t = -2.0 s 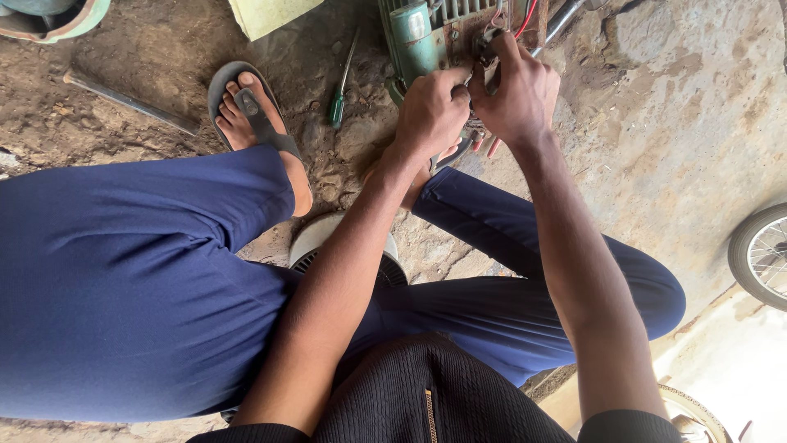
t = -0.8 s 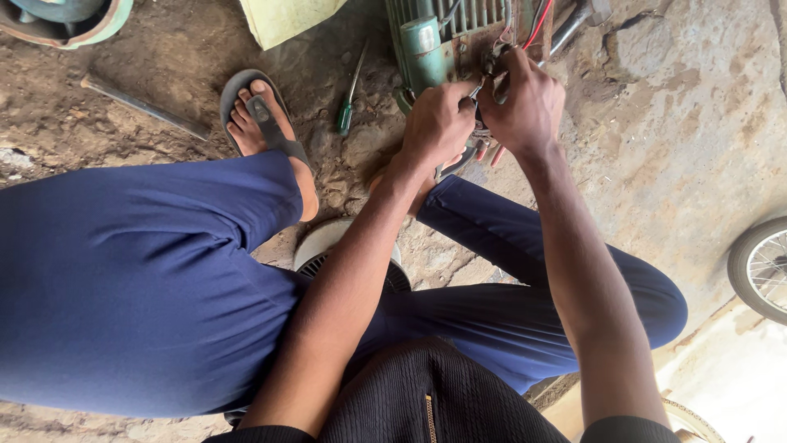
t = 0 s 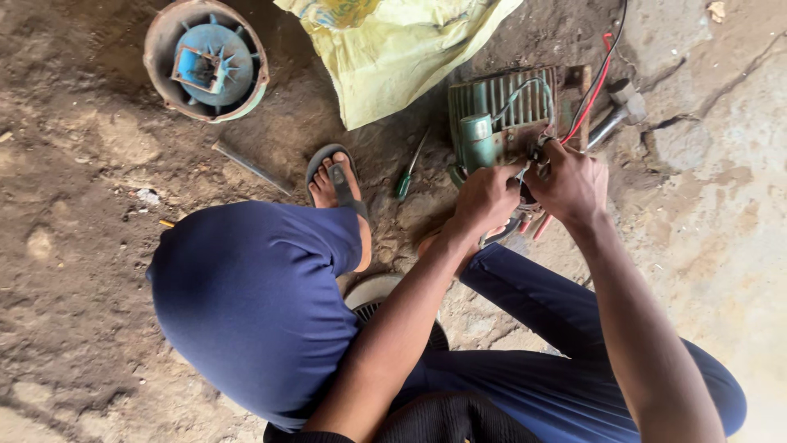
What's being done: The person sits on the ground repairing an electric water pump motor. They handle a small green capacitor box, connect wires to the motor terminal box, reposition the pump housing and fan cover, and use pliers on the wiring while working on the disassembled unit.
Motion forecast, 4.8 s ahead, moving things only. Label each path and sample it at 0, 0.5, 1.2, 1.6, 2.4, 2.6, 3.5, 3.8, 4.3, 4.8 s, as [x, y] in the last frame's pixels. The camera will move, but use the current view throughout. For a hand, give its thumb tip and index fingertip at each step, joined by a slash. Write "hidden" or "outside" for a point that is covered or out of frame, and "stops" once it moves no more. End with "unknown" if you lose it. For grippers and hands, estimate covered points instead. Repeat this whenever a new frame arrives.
left hand: [513, 188]/[522, 169] [511, 183]/[518, 174] [516, 183]/[520, 154] [515, 168]/[519, 152] [515, 149]/[530, 159] [493, 127]/[539, 130] [508, 123]/[517, 116] [517, 145]/[519, 146] [526, 161]/[524, 149] [523, 169]/[528, 151]
right hand: [529, 160]/[545, 159] [534, 168]/[544, 157] [545, 171]/[548, 172] [536, 179]/[541, 183] [583, 158]/[580, 155] [604, 142]/[593, 146] [570, 152]/[565, 152] [543, 161]/[538, 156] [540, 158]/[536, 151] [541, 153]/[534, 147]

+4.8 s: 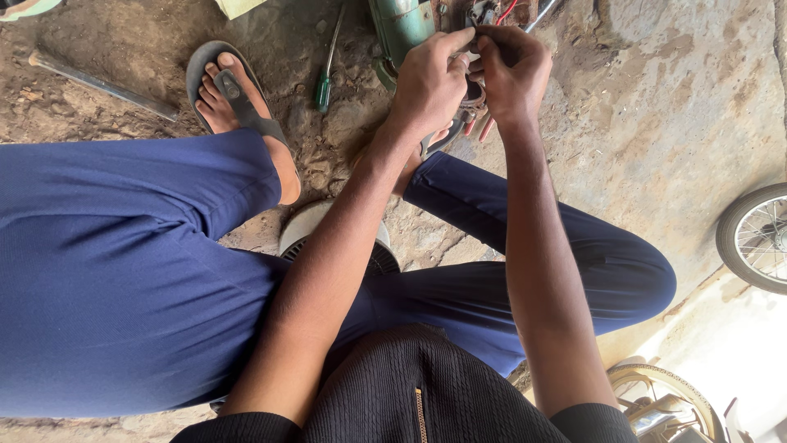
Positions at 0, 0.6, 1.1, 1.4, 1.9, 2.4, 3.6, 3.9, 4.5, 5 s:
left hand: [464, 55]/[468, 29] [462, 52]/[464, 27] [460, 57]/[466, 31] [461, 58]/[467, 33] [449, 56]/[465, 34] [448, 31]/[453, 17] [455, 26]/[460, 13] [451, 28]/[457, 18] [446, 31]/[453, 19] [443, 33]/[450, 24]
right hand: [483, 31]/[474, 23] [483, 37]/[477, 30] [486, 39]/[480, 31] [485, 40]/[480, 31] [472, 47]/[475, 38] [467, 37]/[477, 53] [457, 47]/[473, 35] [470, 25]/[474, 43] [479, 24]/[493, 2] [523, 52]/[535, 55]

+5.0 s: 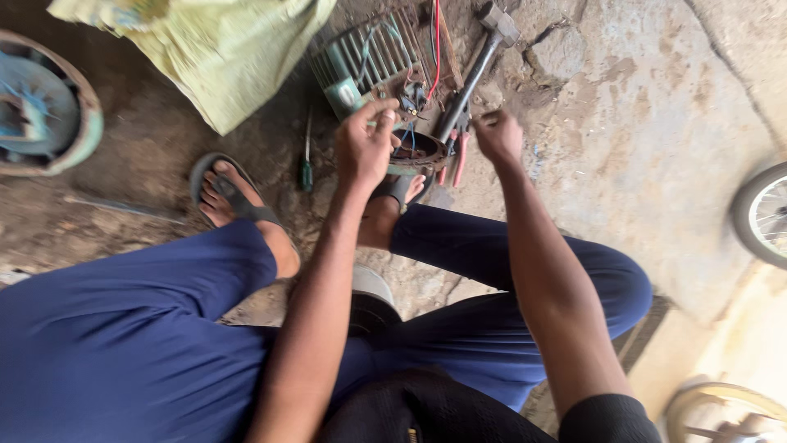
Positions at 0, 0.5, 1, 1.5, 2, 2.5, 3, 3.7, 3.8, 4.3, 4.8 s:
red-handled pliers: [456, 148] [453, 127] [503, 116] [471, 144] [472, 134] [475, 131] [473, 134] [461, 116] [472, 114] [511, 109] [492, 116]
left hand: [391, 110]/[396, 101] [380, 97]/[391, 92] [414, 114]/[401, 85] [408, 117]/[405, 86] [404, 115]/[410, 85] [402, 118]/[411, 87] [404, 118]/[414, 87] [411, 119]/[417, 91] [413, 115]/[416, 85] [455, 89]/[452, 92] [437, 89]/[427, 95]
right hand: [468, 108]/[480, 108] [434, 177]/[453, 129] [504, 138]/[509, 124] [506, 153]/[507, 151] [510, 137]/[502, 130] [511, 131]/[502, 125] [506, 138]/[495, 126] [509, 131]/[492, 114] [517, 131]/[509, 119] [535, 130]/[521, 99] [506, 137]/[511, 121]

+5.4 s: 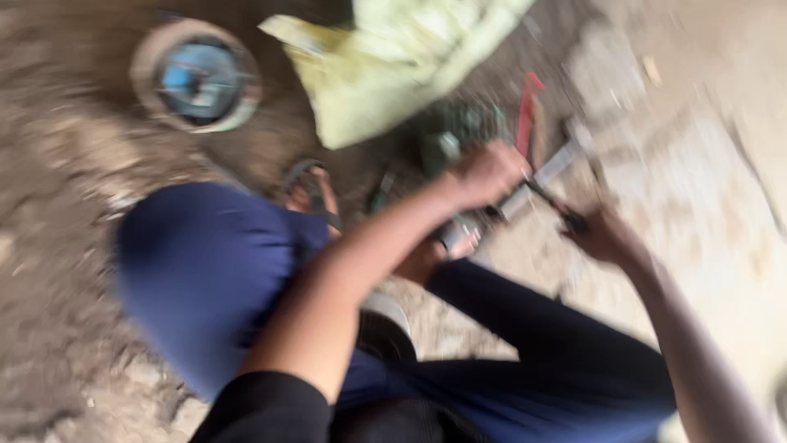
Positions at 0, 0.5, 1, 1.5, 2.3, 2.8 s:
red-handled pliers: [557, 207] [559, 224] [518, 236] [512, 244] stops
left hand: [514, 185]/[520, 179] [497, 176]/[503, 168] [499, 167]/[500, 165] [520, 134]/[508, 134] [513, 138]/[503, 140] [510, 140]/[498, 142]
right hand: [550, 229]/[569, 224] [555, 246]/[563, 240] [510, 233]/[523, 233] [502, 160]/[509, 167] [506, 161]/[506, 167] [500, 165]/[506, 170]

